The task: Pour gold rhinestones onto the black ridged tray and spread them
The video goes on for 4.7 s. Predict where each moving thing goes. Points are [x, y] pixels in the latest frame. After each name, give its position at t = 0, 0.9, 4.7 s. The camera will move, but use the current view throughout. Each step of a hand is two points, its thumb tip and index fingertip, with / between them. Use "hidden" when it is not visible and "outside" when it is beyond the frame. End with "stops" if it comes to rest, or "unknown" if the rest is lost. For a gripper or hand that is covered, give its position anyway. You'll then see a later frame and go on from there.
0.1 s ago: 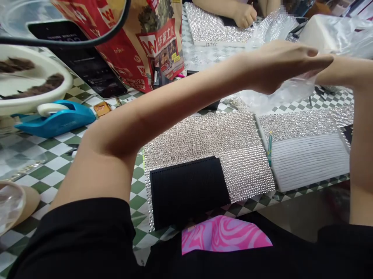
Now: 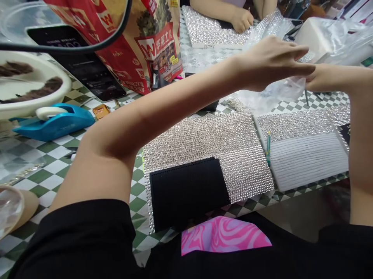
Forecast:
clear plastic bag with blue print: [274, 88] [272, 64] [278, 84]
left hand: [276, 63]/[308, 67] [282, 11]/[280, 8] [261, 94]/[262, 97]
right hand: [296, 85]/[295, 85] [302, 76]/[306, 67] [286, 84]/[288, 71]

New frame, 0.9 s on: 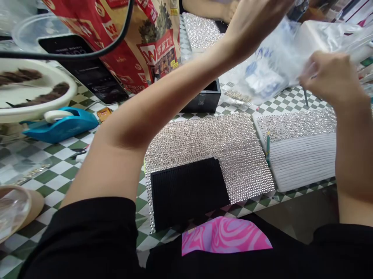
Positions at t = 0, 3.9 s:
clear plastic bag with blue print: [269, 66] [275, 85]
left hand: [275, 17]/[274, 13] [258, 95]/[260, 98]
right hand: [299, 78]/[303, 68] [283, 85]/[285, 73]

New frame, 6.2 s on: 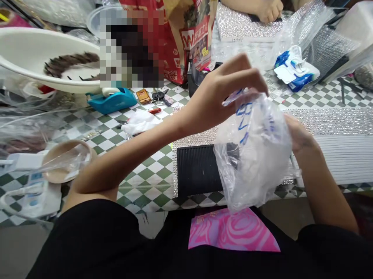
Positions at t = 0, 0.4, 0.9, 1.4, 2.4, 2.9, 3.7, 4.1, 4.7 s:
clear plastic bag with blue print: [254, 149] [234, 153] [233, 155] [235, 154] [232, 155] stops
left hand: [264, 95]/[266, 96] [216, 130]/[225, 129] [207, 138]/[217, 129] [200, 142]/[211, 130] unknown
right hand: [271, 115]/[264, 119] [265, 119]/[260, 120] [262, 118]/[257, 120] [262, 121]/[256, 119] [253, 218]/[254, 221] unknown

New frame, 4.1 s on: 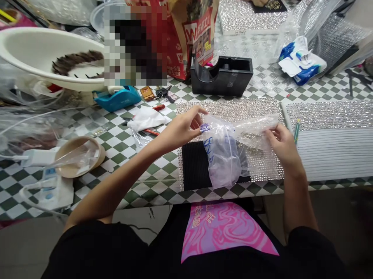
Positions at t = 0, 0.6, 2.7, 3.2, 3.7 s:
clear plastic bag with blue print: [236, 149] [236, 146] [263, 138] [264, 136] [261, 135]
left hand: [202, 128]/[207, 116] [189, 132]/[209, 112] unknown
right hand: [264, 130]/[264, 132] [275, 124]/[278, 127] [301, 139]/[287, 142] [301, 133]/[287, 136] [301, 130]/[284, 135]

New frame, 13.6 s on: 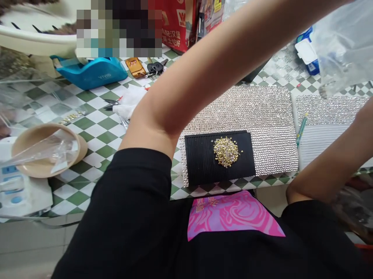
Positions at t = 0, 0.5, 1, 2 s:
pile of gold rhinestones: [226, 151] [226, 151] [226, 151] [217, 157]

